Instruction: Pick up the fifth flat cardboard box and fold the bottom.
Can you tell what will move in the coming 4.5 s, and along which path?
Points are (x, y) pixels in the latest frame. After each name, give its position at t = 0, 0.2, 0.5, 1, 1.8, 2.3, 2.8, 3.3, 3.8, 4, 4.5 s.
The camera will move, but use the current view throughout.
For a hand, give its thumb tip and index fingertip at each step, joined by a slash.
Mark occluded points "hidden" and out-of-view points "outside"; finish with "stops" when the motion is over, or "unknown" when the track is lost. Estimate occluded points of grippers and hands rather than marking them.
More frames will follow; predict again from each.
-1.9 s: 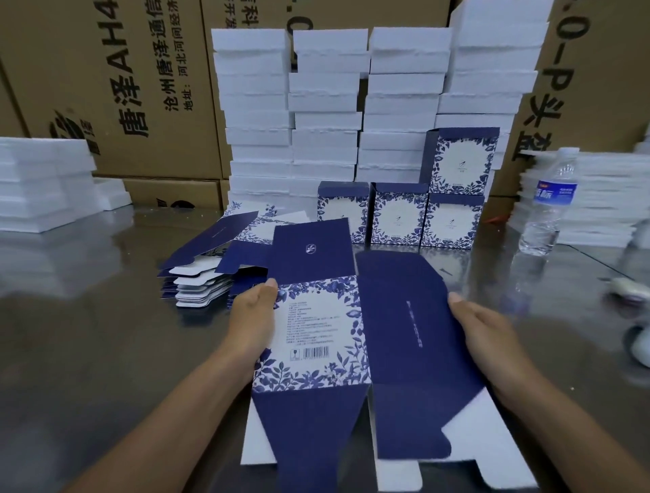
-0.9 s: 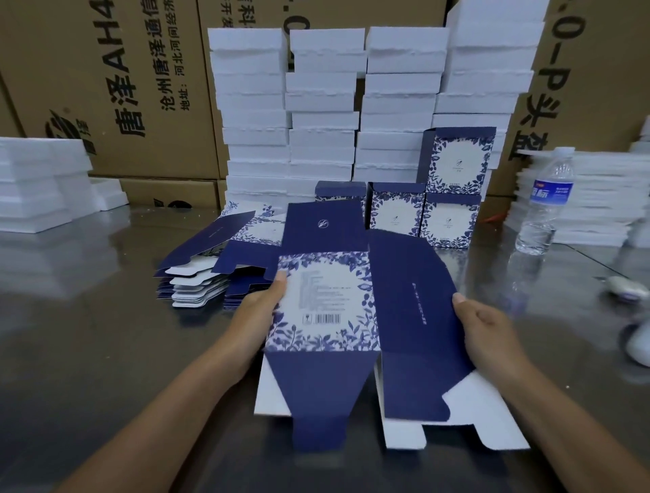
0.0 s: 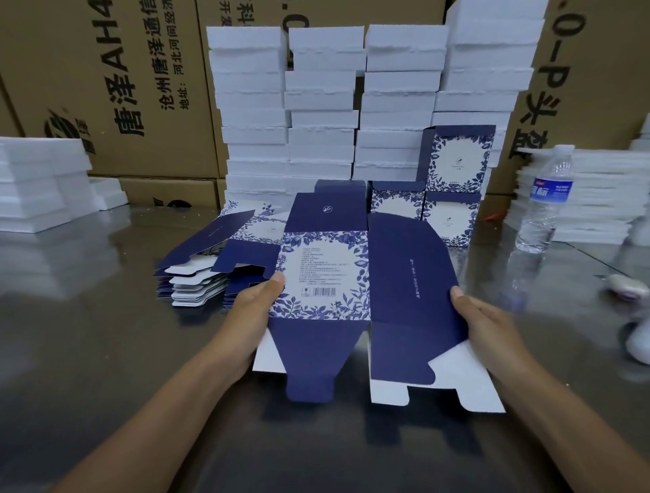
navy and white floral cardboard box: (370, 290) (359, 282) (373, 272) (361, 275) (373, 290) (370, 277) (355, 282) (350, 284) (368, 257) (370, 246) (388, 247)
left hand: (285, 275)/(305, 287) (276, 269)/(295, 280) (288, 267)/(309, 283) (279, 267)/(298, 285) (318, 285)/(325, 271) (333, 331)/(312, 265) (330, 306)/(310, 270) (301, 299)/(309, 283) (326, 291)/(313, 274) (333, 288)/(343, 326) (356, 300)/(348, 341)
right hand: (445, 287)/(427, 309) (442, 292)/(425, 320) (449, 292)/(445, 324) (440, 294)/(439, 329) (399, 317)/(410, 284) (420, 295)/(411, 307) (410, 296)/(397, 307) (378, 325)/(396, 319) (408, 297)/(409, 334) (408, 296)/(408, 332) (402, 300)/(407, 333)

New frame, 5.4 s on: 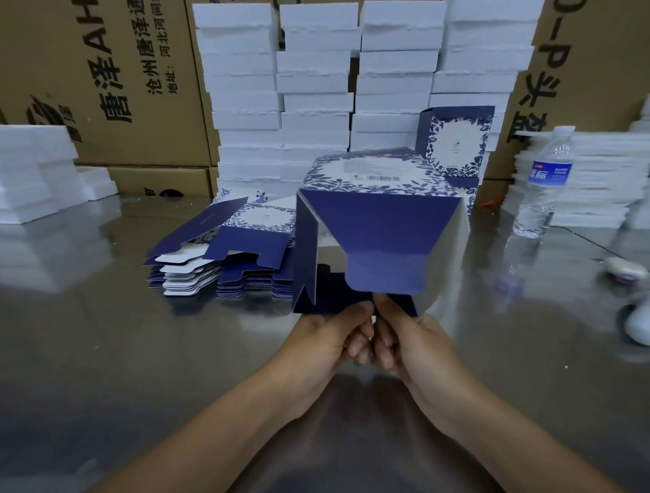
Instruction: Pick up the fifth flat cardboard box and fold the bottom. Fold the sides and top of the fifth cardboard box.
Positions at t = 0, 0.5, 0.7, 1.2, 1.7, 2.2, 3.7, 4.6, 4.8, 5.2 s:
navy and white floral cardboard box: (380, 232) (375, 246) (374, 247) (361, 274) (354, 281) (371, 287) (363, 278) (358, 278) (361, 277) (363, 279)
left hand: (375, 304)/(363, 344) (359, 288)/(368, 324) (328, 275)/(325, 298) (329, 278)/(307, 228) (338, 265)/(318, 225) (353, 281)/(347, 255) (337, 262)/(331, 257) (320, 251)/(324, 254) (323, 258)/(328, 254) (336, 260)/(334, 257)
right hand: (371, 290)/(374, 354) (383, 292)/(402, 332) (386, 291)/(401, 332) (386, 303)/(410, 251) (417, 278)/(405, 257) (420, 281)/(428, 307) (387, 314)/(413, 345) (380, 315)/(421, 347) (387, 309)/(423, 344) (390, 301)/(415, 263)

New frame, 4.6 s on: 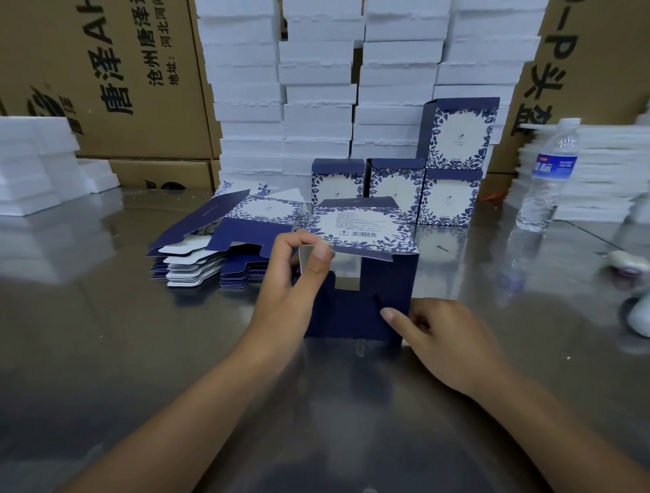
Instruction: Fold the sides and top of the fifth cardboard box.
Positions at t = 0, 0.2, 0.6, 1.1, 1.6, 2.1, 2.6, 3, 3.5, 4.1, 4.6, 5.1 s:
navy and white floral cardboard box: (362, 268) (365, 268) (367, 269) (395, 281) (391, 282) (385, 288) (384, 286) (389, 284) (390, 282) (393, 281) (386, 276) (407, 278)
left hand: (325, 240)/(329, 244) (328, 247)/(332, 244) (340, 249)/(338, 247) (362, 277)/(352, 234) (352, 277)/(318, 306) (345, 273)/(310, 298) (348, 269)/(306, 300) (352, 289)/(308, 316) (352, 309)/(311, 332) (351, 321)/(324, 335) (344, 333)/(320, 336) (371, 348)/(336, 340)
right hand: (383, 305)/(424, 338) (390, 300)/(426, 334) (394, 291)/(418, 254) (432, 245)/(429, 255) (439, 252)/(411, 248) (438, 254)/(406, 263) (429, 257)/(400, 251) (443, 250)/(410, 253) (438, 253)/(407, 253) (440, 252)/(408, 249) (386, 301)/(391, 252) (398, 272)/(410, 243)

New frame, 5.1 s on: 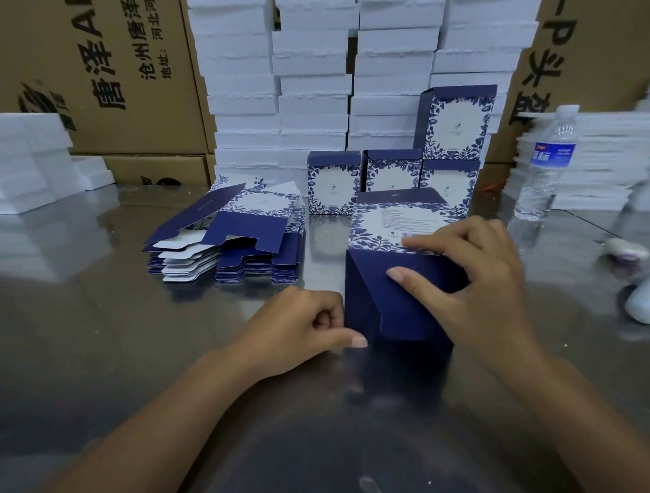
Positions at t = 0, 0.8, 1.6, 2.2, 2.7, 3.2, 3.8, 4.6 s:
navy and white floral cardboard box: (402, 268) (377, 281) (372, 281) (375, 279) (371, 276) (369, 277) (372, 271) (370, 269)
left hand: (368, 339)/(333, 332) (359, 261)/(363, 256) (357, 260)/(354, 258) (339, 251)/(346, 249) (329, 247)/(334, 245) (326, 245)/(333, 246) (358, 288)/(329, 209) (319, 240)/(308, 193)
right hand: (393, 262)/(406, 232) (384, 265)/(381, 250) (391, 261)/(387, 248) (401, 259)/(394, 238) (415, 250)/(405, 232) (426, 243)/(416, 242) (385, 286)/(409, 233) (407, 259)/(438, 218)

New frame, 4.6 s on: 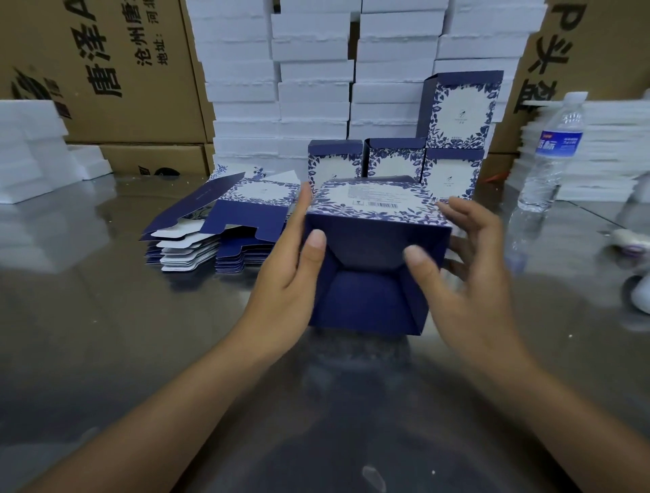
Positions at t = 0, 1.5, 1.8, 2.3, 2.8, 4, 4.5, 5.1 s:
navy and white floral cardboard box: (374, 256) (411, 167) (381, 199) (367, 203) (379, 206) (333, 218) (350, 264) (358, 277)
left hand: (322, 226)/(310, 178) (324, 214)/(272, 155) (393, 294)/(327, 156) (377, 287)/(327, 201) (377, 292)/(311, 149) (320, 214)/(260, 139) (334, 229)/(340, 220) (343, 234)/(345, 252)
right hand: (412, 246)/(444, 204) (404, 245)/(430, 230) (385, 266)/(373, 266) (409, 239)/(392, 215) (343, 246)/(340, 219) (387, 235)/(373, 226) (369, 235)/(369, 231) (386, 232)/(390, 264)

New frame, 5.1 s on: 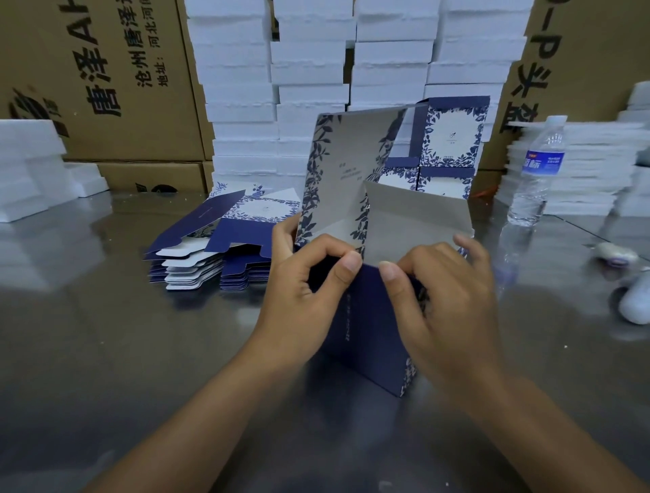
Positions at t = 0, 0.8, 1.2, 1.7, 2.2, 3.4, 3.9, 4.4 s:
navy and white floral cardboard box: (368, 295) (368, 298) (365, 298) (366, 302) (370, 304) (390, 321) (390, 324) (418, 343)
left hand: (352, 254)/(355, 272) (317, 237)/(323, 257) (298, 232)/(302, 252) (287, 225)/(303, 217) (319, 238)/(319, 208) (321, 256)/(343, 217) (321, 258)/(341, 218) (339, 266)/(364, 222)
right hand: (394, 253)/(398, 282) (416, 252)/(412, 290) (424, 256)/(419, 293) (479, 232)/(460, 240) (431, 245)/(440, 262) (428, 250)/(423, 289) (427, 253)/(422, 287) (442, 253)/(467, 276)

